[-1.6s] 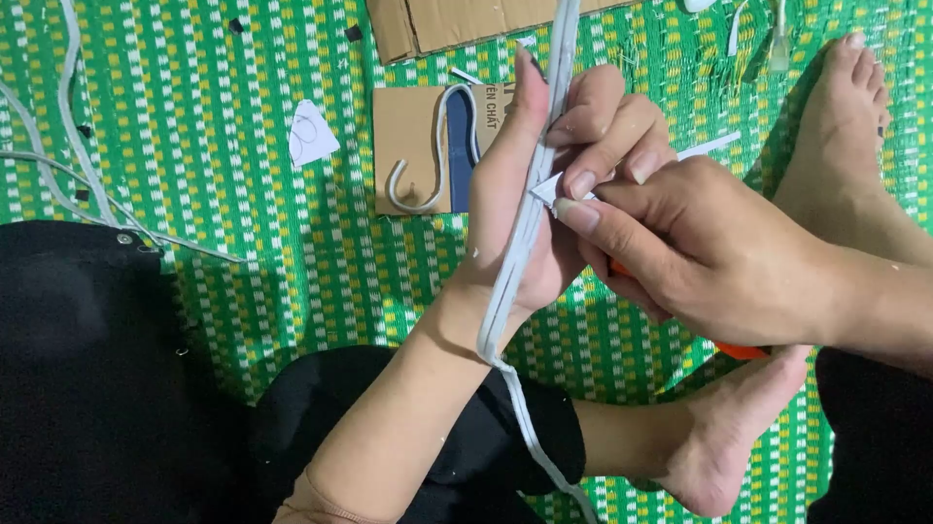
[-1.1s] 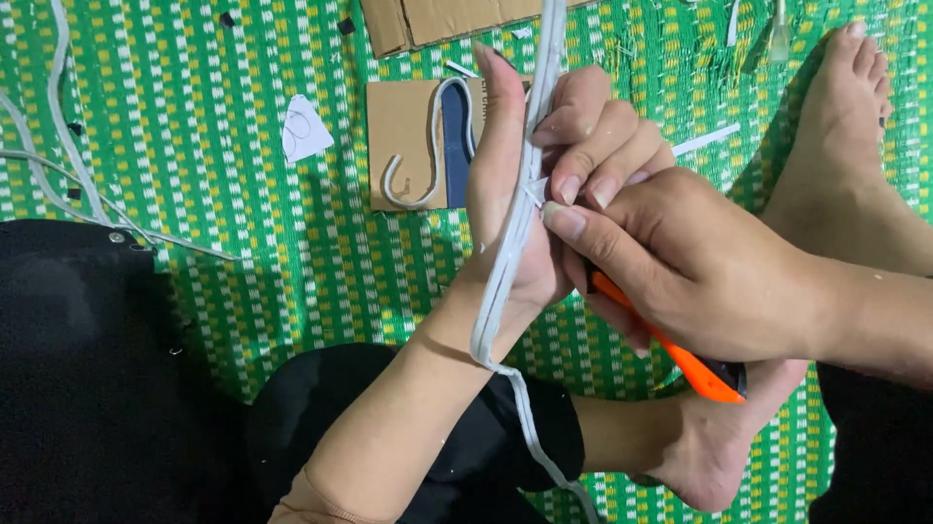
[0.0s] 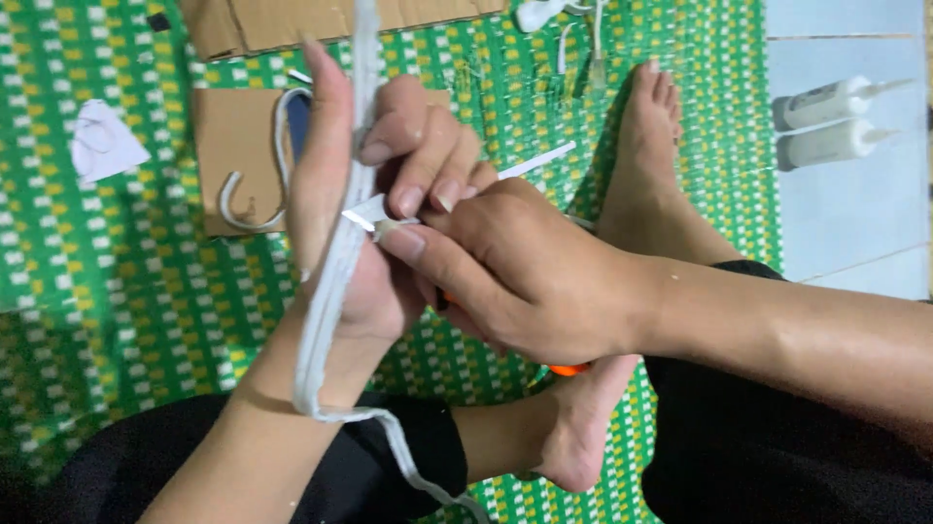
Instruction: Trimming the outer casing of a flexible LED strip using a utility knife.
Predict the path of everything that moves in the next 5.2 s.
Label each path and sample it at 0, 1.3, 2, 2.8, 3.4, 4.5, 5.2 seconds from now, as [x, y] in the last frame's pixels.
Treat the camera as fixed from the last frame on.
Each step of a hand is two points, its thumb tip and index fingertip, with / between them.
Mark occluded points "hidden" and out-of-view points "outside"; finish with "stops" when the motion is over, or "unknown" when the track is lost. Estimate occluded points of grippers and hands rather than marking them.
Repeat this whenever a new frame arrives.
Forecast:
white flexible LED strip: [338, 269] [346, 294] [373, 290] [359, 297] [361, 301] [373, 309] [363, 300]
orange and black utility knife: [449, 295] [483, 306] [494, 290] [486, 291] [480, 285] [478, 293] [470, 268]
left hand: [303, 56]/[363, 174] [297, 66]/[374, 186] [285, 56]/[392, 170] [344, 53]/[397, 181] [356, 64]/[387, 184] [326, 74]/[389, 199] [303, 59]/[367, 191]
right hand: [405, 243]/[450, 312] [422, 256]/[478, 328] [447, 235]/[484, 313] [442, 258]/[487, 321] [441, 253]/[478, 310] [433, 285]/[480, 319] [437, 256]/[472, 297]

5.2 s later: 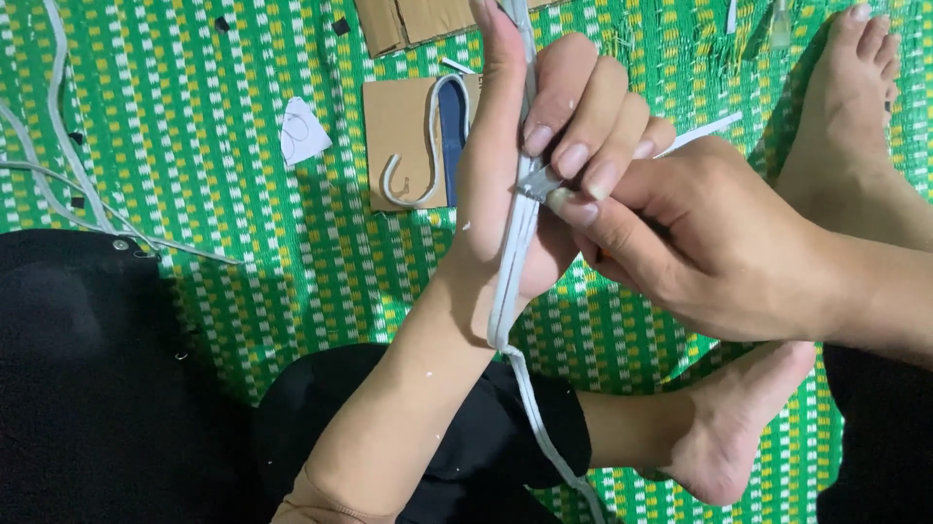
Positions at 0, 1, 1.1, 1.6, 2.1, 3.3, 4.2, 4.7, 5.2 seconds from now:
white flexible LED strip: [513, 255] [496, 260] [493, 261] [497, 260] [499, 254] [492, 263] [498, 255] [502, 260] [515, 250]
orange and black utility knife: [612, 236] [586, 256] [583, 256] [586, 259] [594, 242] [594, 261] [599, 250] [604, 271] [595, 299]
left hand: [480, 9]/[527, 145] [475, 32]/[524, 153] [481, 33]/[524, 152] [466, 25]/[522, 144] [471, 39]/[534, 131] [489, 30]/[534, 146] [510, 26]/[530, 140] [529, 35]/[530, 162] [535, 24]/[549, 149]
right hand: [578, 221]/[611, 267] [572, 242]/[582, 258] [572, 241]/[583, 260] [568, 244]/[579, 267] [561, 225]/[605, 258] [562, 241]/[585, 282] [557, 226]/[607, 285] [569, 246]/[613, 292] [566, 302]/[569, 309]

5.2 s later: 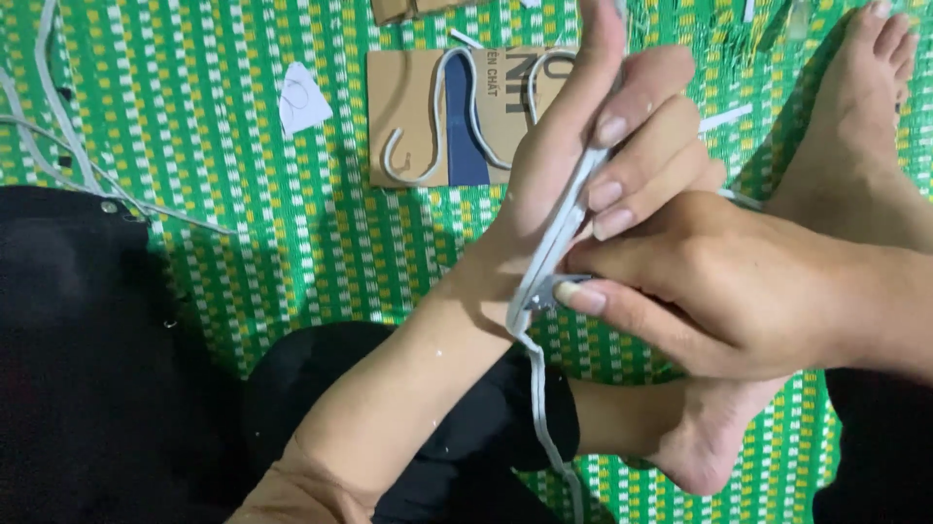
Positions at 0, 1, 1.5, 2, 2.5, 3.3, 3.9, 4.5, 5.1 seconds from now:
orange and black utility knife: [620, 298] [685, 194] [683, 181] [690, 223] [691, 234] [678, 254] [675, 255] [643, 270] [653, 249]
left hand: [593, 3]/[598, 139] outside/[575, 112] outside/[602, 98] [555, 4]/[592, 126] [589, 3]/[681, 68] outside/[617, 132] outside/[603, 126] [565, 3]/[598, 127] outside/[590, 114]
right hand: [591, 301]/[591, 307] [612, 221]/[595, 225] [601, 204]/[602, 213] [656, 153]/[638, 229] [641, 166]/[635, 247] [625, 200]/[661, 280] [624, 212]/[657, 292] [602, 244]/[614, 298] [614, 219]/[646, 275]

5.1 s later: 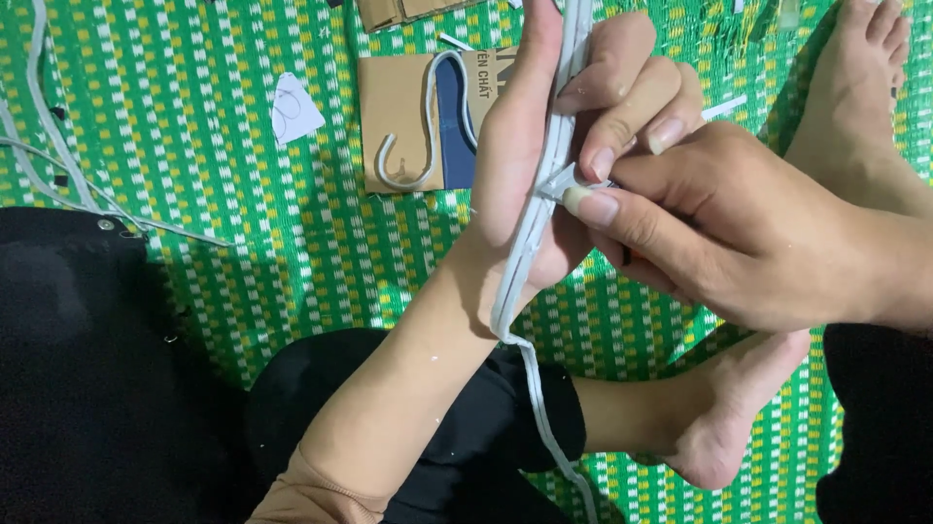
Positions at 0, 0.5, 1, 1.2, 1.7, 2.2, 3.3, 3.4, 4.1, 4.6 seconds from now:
white flexible LED strip: [525, 245] [534, 243] [527, 240] [527, 239] [533, 239] [535, 239] [540, 252] [537, 257] [564, 241] [563, 234]
orange and black utility knife: [639, 247] [652, 243] [651, 247] [649, 246] [634, 248] [638, 254] [628, 262] [627, 270] [671, 181] [680, 172]
left hand: outside/[565, 114] outside/[574, 118] outside/[565, 117] outside/[562, 115] outside/[564, 118] outside/[569, 116] [509, 16]/[571, 115] [507, 22]/[570, 116] [435, 8]/[537, 85] [420, 13]/[525, 79]
right hand: [598, 218]/[633, 273] [603, 190]/[638, 272] [595, 191]/[641, 274] [590, 195]/[648, 277] [584, 209]/[632, 275] [584, 215]/[619, 281] [589, 230]/[626, 277] [590, 251]/[613, 277] [594, 222]/[607, 230] [604, 220]/[595, 212]

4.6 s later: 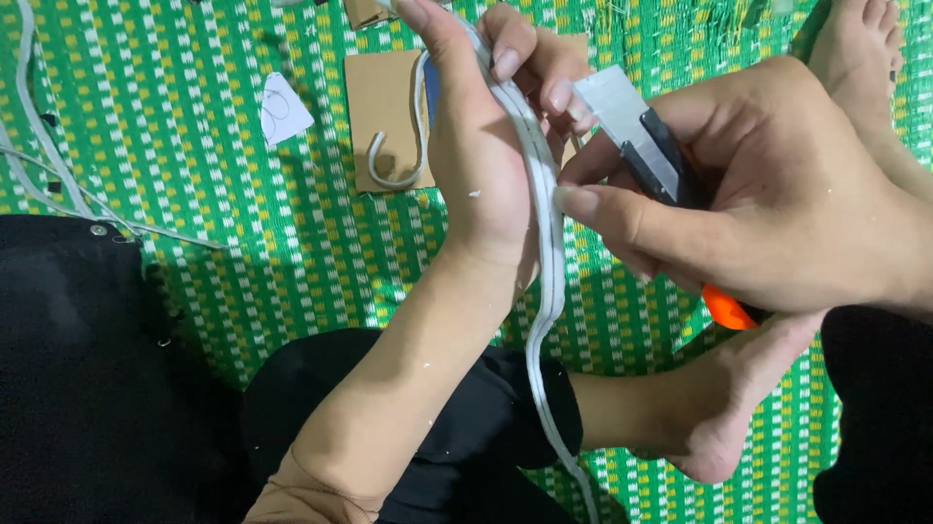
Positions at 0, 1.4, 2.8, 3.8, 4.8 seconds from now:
white flexible LED strip: [551, 240] [553, 236] [573, 229] [575, 236] [565, 261]
orange and black utility knife: [668, 175] [673, 177] [657, 236] [665, 216] [631, 258]
left hand: [396, 19]/[507, 84] [566, 88]/[689, 13] outside/[596, 170] [533, 16]/[599, 134] outside/[543, 135]
right hand: [593, 225]/[583, 216] [601, 215]/[562, 216] [618, 193]/[633, 255] [599, 213]/[620, 254] [559, 340]/[549, 315]

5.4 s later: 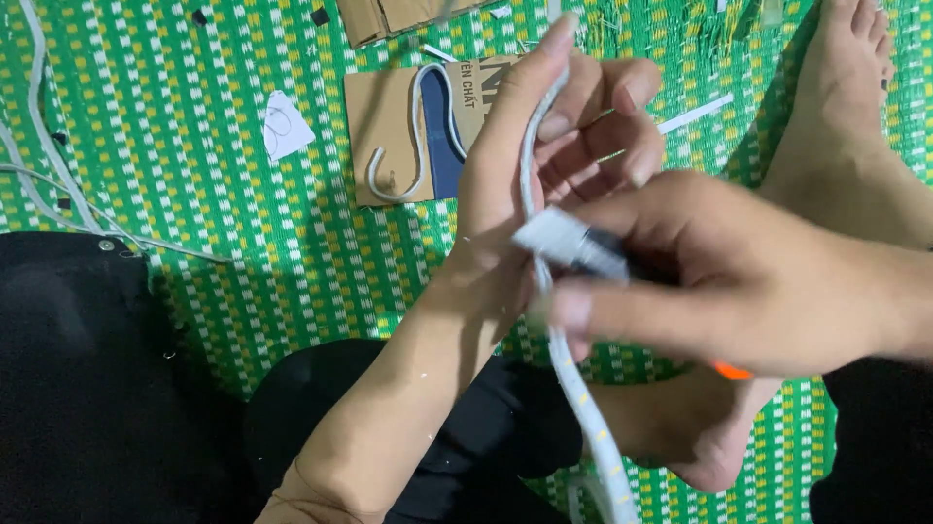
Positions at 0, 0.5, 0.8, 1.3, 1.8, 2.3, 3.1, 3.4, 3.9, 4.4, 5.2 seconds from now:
white flexible LED strip: [542, 274] [528, 260] [557, 266] [550, 267] [554, 268] [561, 266] [565, 272] [565, 273] [567, 269] [557, 270] [554, 270]
orange and black utility knife: [620, 262] [639, 264] [637, 258] [628, 251] [631, 250] [634, 253] [633, 266] [632, 264] [641, 256] [623, 257] [629, 263]
left hand: [556, 42]/[549, 138] [572, 55]/[567, 157] [611, 66]/[714, 96] [607, 71]/[597, 165] [581, 44]/[598, 147] [617, 55]/[605, 150] [626, 59]/[598, 156] [622, 55]/[595, 155] [621, 64]/[612, 159] [613, 67]/[591, 155] [611, 70]/[577, 155]
right hand: [572, 316]/[562, 333] [603, 226]/[565, 255] [599, 213]/[615, 267] [595, 214]/[602, 246] [599, 212]/[639, 252] [597, 214]/[649, 260] [603, 234]/[624, 263] [603, 228]/[657, 267] [609, 207]/[648, 262] [593, 223]/[641, 254] [604, 232]/[634, 278]

